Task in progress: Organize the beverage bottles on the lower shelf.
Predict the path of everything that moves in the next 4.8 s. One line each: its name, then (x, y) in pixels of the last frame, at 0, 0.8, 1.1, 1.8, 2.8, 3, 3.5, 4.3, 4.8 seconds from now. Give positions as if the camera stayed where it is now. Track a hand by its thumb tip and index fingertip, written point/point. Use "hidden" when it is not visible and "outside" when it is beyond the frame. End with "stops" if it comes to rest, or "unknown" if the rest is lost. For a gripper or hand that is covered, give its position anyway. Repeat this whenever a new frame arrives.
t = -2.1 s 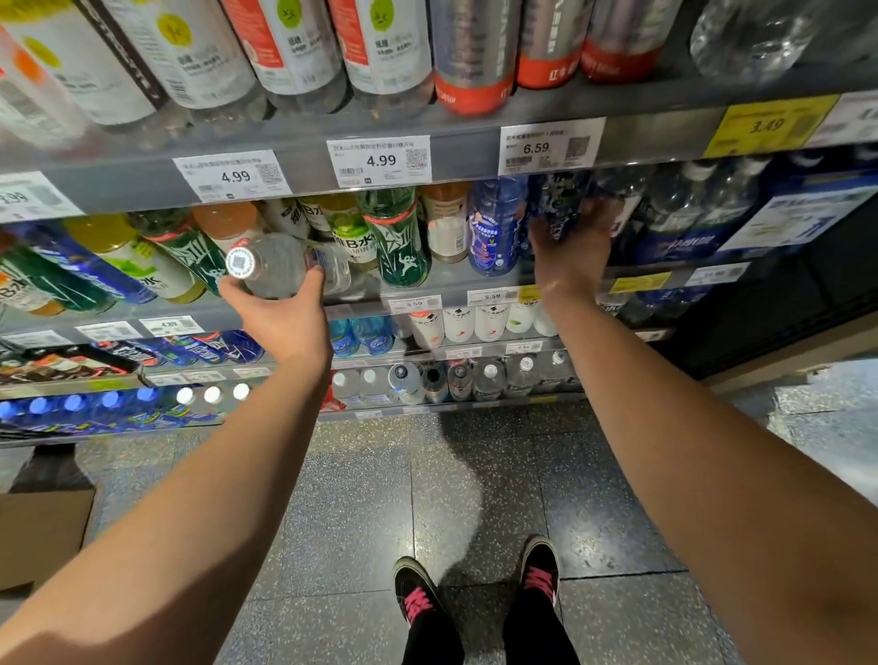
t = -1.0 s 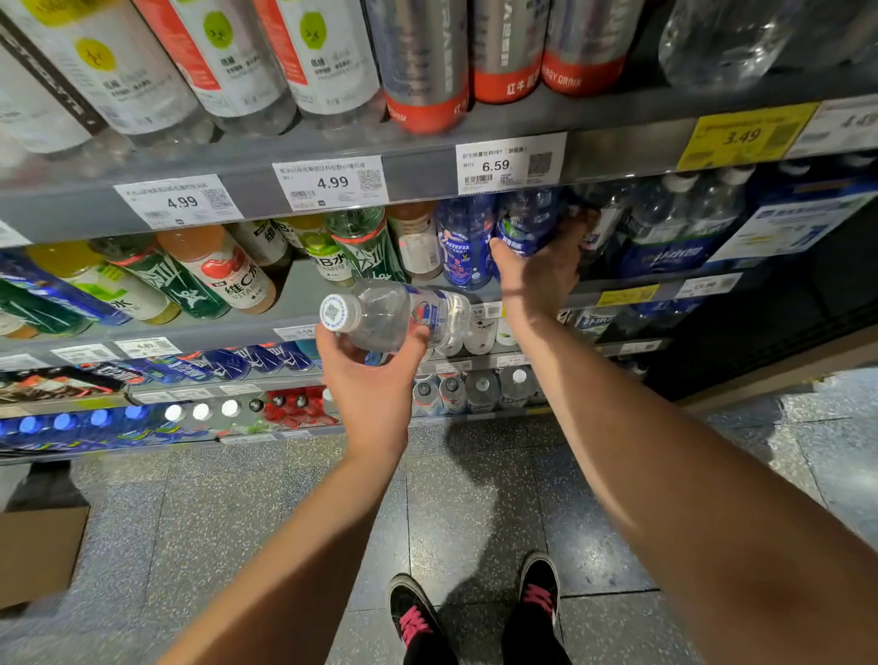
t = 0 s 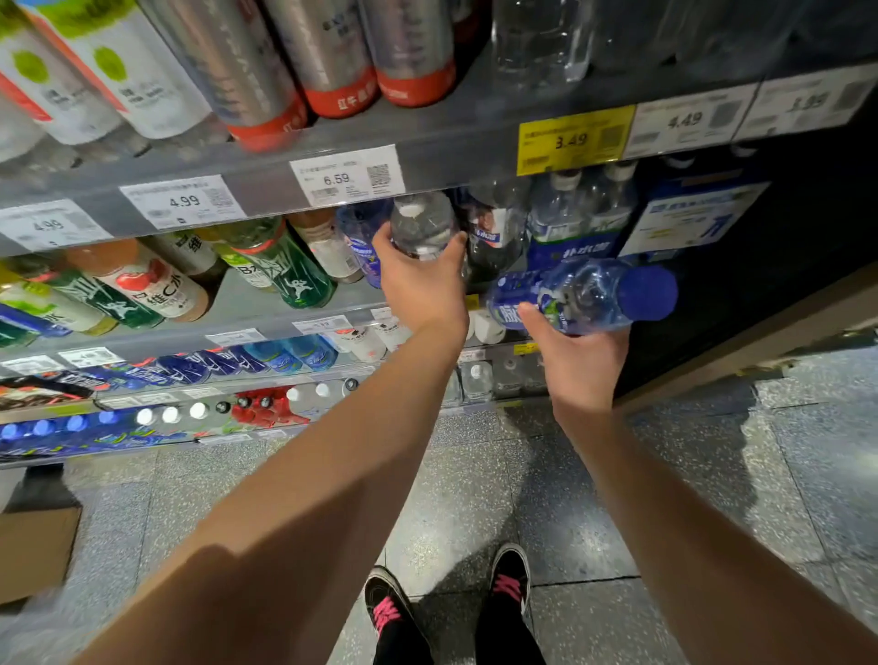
clear water bottle with white cap: (425, 230) (458, 244) stops
blue drink bottle with blue and green label: (576, 298) (414, 279) (242, 339) outside outside outside outside outside outside
orange drink bottle with white cap: hidden outside outside outside outside outside outside outside (133, 337)
left hand: (458, 230)/(395, 225) (432, 335)/(402, 297) (263, 364)/(244, 341) outside outside outside outside outside outside
right hand: (525, 303)/(570, 302) (393, 328)/(418, 280) (241, 395)/(246, 320) (52, 407)/(26, 402) outside outside outside outside/(9, 355) (86, 346)/(156, 329)

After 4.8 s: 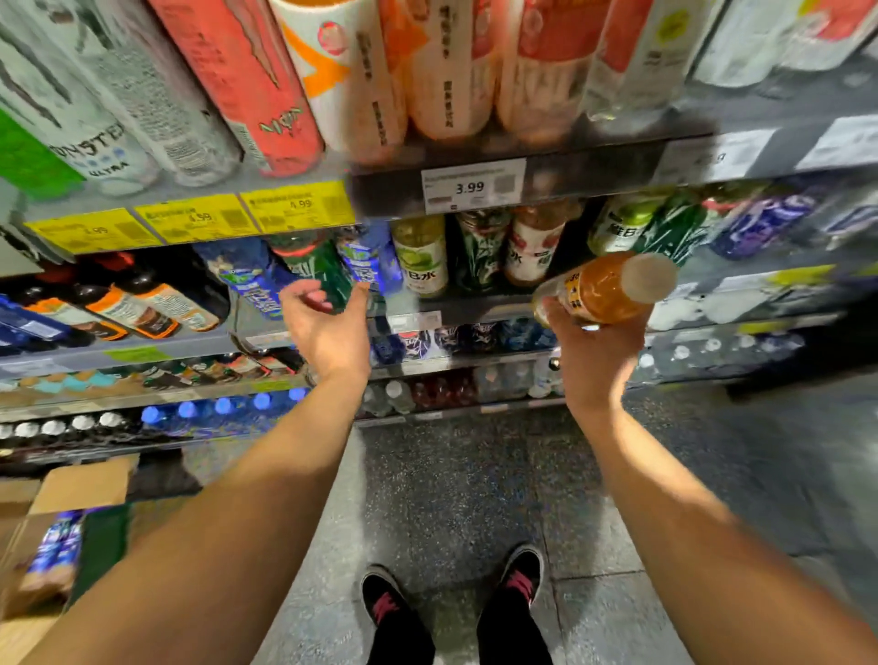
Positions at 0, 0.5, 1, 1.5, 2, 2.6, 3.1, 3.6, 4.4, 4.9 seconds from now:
blue drink bottle with purple label: (766, 222) (766, 222) (766, 222) (766, 222) (766, 222) (766, 222) (766, 222) (781, 208) outside outside
orange drink bottle with white cap: (601, 291) (611, 237) (591, 236) stops
green-label bottle with red stripe: (316, 265) (316, 265) (316, 265) (313, 263) (310, 261) (411, 324) (610, 299) (639, 290) (693, 245) (755, 204)
left hand: (365, 283)/(326, 285) (509, 326)/(491, 316) (458, 314)/(435, 306) (350, 273)/(282, 262) (347, 272)/(309, 258) (451, 325)/(403, 299) (673, 327)/(633, 302) (740, 313)/(675, 298) (793, 239)/(711, 244) (823, 220)/(785, 208)
right hand: (545, 300)/(611, 285) (566, 255)/(629, 230) (553, 252)/(612, 230) (413, 290)/(434, 273) (409, 317)/(422, 308) (550, 309)/(554, 308) (757, 234)/(795, 226) (744, 209)/(816, 187) outside outside

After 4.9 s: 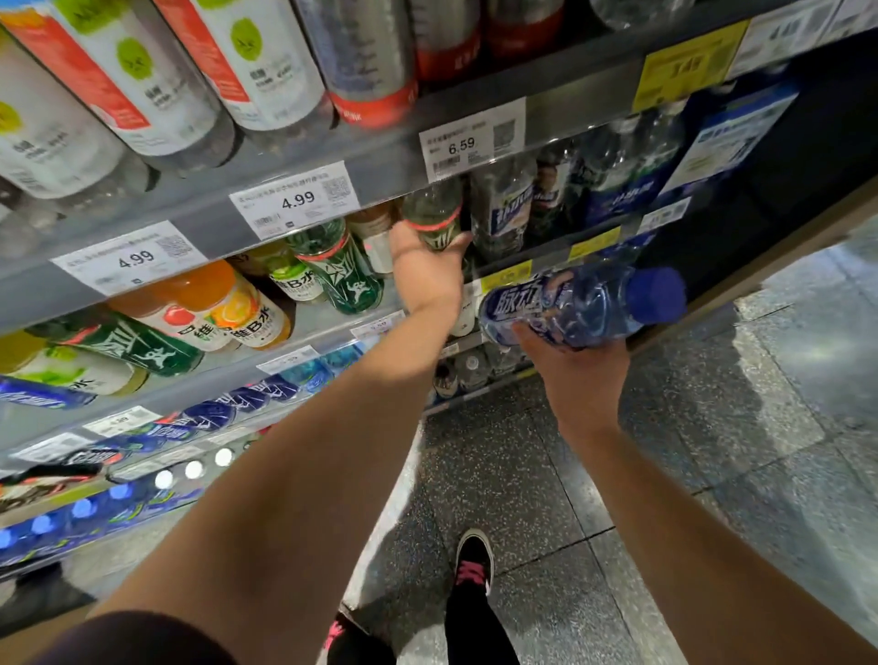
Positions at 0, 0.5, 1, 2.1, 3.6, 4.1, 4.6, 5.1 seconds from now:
blue drink bottle with purple label: (576, 307) (491, 332) (202, 400) outside outside stops
green-label bottle with red stripe: (434, 219) (453, 224) stops
green-label bottle with red stripe: (339, 267) (339, 267) (339, 267) (339, 267) (339, 267) (339, 267) (332, 245) (299, 297)
yellow drink bottle with lime label: (69, 367) (69, 367) (69, 367) (62, 352) (43, 382) (260, 361) (452, 323) (423, 295)
left hand: (468, 232)/(432, 227) (392, 293)/(374, 273) (99, 425)/(93, 411) outside outside (189, 377)/(173, 387) (358, 249)/(312, 262) (332, 289)/(279, 291)
right hand: (516, 329)/(541, 315) (419, 365)/(450, 339) (128, 463)/(133, 423) (26, 385)/(91, 332) (0, 423)/(70, 370) (210, 392)/(271, 355) (389, 345)/(449, 323) (372, 321)/(420, 299)

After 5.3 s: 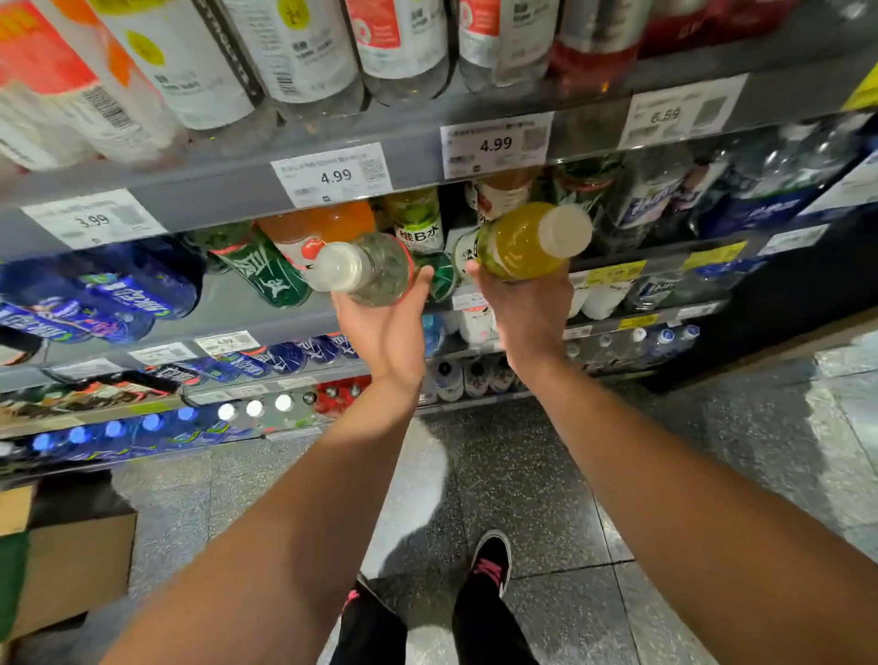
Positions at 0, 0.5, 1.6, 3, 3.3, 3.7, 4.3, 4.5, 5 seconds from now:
green-label bottle with red stripe: (583, 188) (583, 188) (583, 188) (583, 188) (583, 188) (583, 188) (583, 188) (557, 203) (539, 206)
green-label bottle with red stripe: (384, 270) (339, 310) (177, 276) (168, 280) stops
green-label bottle with red stripe: (257, 265) (257, 265) (257, 265) (222, 263) (225, 262) (224, 270) stops
yellow drink bottle with lime label: (524, 243) (456, 224) (450, 231) stops
peach drink bottle with white cap: (299, 241) (299, 241) (299, 241) (298, 243) (297, 247) (326, 262) (601, 280) (654, 267) (664, 242)
left hand: (433, 270)/(372, 261) (371, 319)/(325, 303) (195, 277)/(133, 274) (247, 270)/(194, 266) (251, 273)/(198, 272) (247, 295)/(228, 292) (522, 270)/(508, 259) (594, 228)/(537, 214) (594, 213)/(550, 208)
right hand: (466, 262)/(521, 249) (428, 241)/(477, 205) (276, 293)/(299, 269) (285, 276)/(333, 236) (272, 273)/(326, 241) (292, 296)/(337, 255) (535, 304)/(579, 282) (588, 288)/(628, 271) (605, 263)/(644, 251)

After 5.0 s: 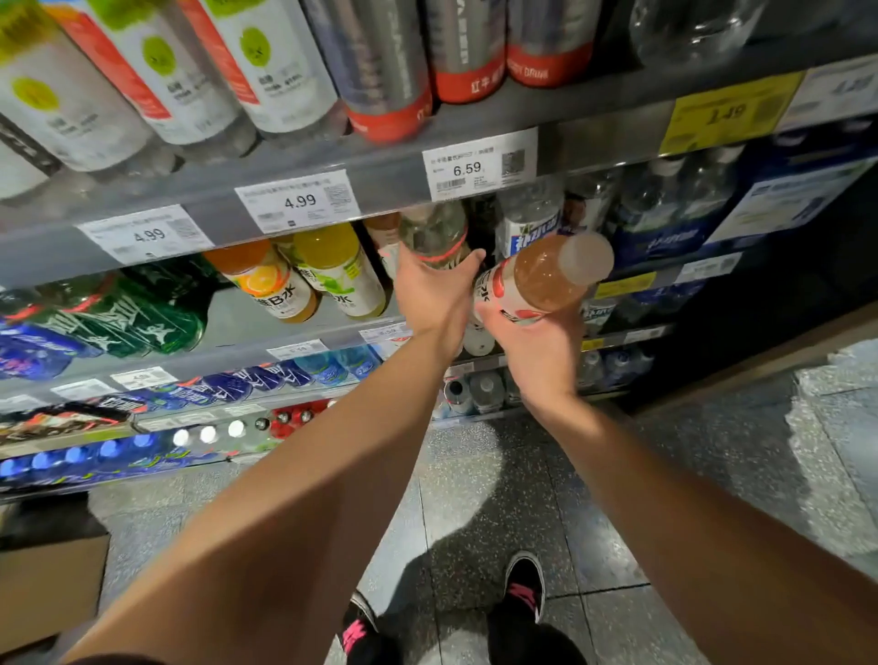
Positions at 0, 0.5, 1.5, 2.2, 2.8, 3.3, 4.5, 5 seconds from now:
orange drink bottle with white cap: (266, 281) (266, 281) (266, 281) (266, 281) (255, 271) (229, 292) (423, 288) (405, 309)
green-label bottle with red stripe: (436, 240) (361, 323) (163, 338) (163, 285) (164, 299) stops
peach drink bottle with white cap: (539, 280) (499, 262) (447, 248) (447, 248) (447, 248) (447, 247) (417, 226) (417, 226)
left hand: (477, 249)/(436, 245) (410, 321)/(356, 319) (210, 324)/(170, 344) (201, 287)/(163, 297) (285, 278)/(242, 278) (268, 296)/(215, 286) (436, 307)/(422, 273) (313, 277)/(282, 270)
right hand: (480, 302)/(528, 287) (448, 286)/(498, 263) (335, 340)/(369, 302) (313, 336)/(332, 319) (344, 316)/(365, 298) (411, 285)/(466, 259) (389, 321)/(415, 285) (378, 315)/(409, 290)

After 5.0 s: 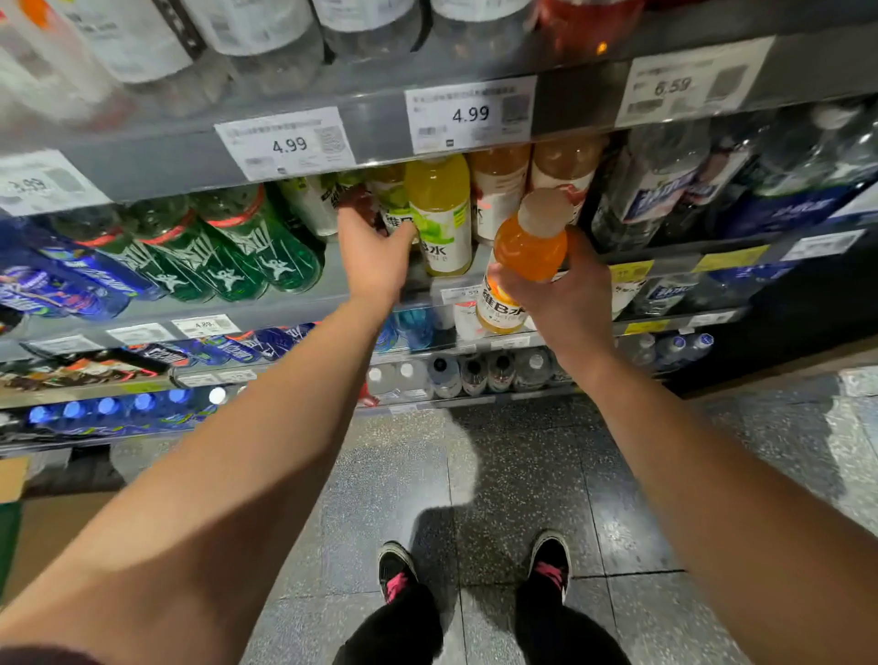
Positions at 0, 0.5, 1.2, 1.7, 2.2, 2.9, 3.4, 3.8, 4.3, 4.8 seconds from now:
orange drink bottle with white cap: (523, 263) (499, 248) (522, 235) (491, 212) (455, 215) (506, 223) (521, 232) (548, 236) (645, 245) (695, 252)
yellow drink bottle with lime label: (440, 215) (440, 215) (441, 201) (331, 218) (305, 224) (308, 232) stops
yellow drink bottle with lime label: (394, 203) (394, 203) (394, 203) (394, 203) (394, 203) (388, 190) (381, 217) (365, 218) (372, 226) (372, 226)
left hand: (409, 226)/(378, 215) (409, 225)/(375, 219) (484, 215)/(412, 209) (374, 234)/(313, 220) (347, 233)/(291, 237) (423, 206)/(382, 217) (413, 238)/(369, 233) (407, 237)/(349, 247) (551, 210)/(515, 200) (605, 184)/(528, 192)
right hand: (494, 267)/(529, 242) (470, 234)/(506, 216) (490, 221)/(543, 201) (455, 219)/(508, 193) (412, 207)/(465, 194) (475, 224)/(527, 197) (492, 233)/(537, 210) (520, 234)/(561, 217) (618, 240)/(673, 216) (656, 254)/(720, 228)

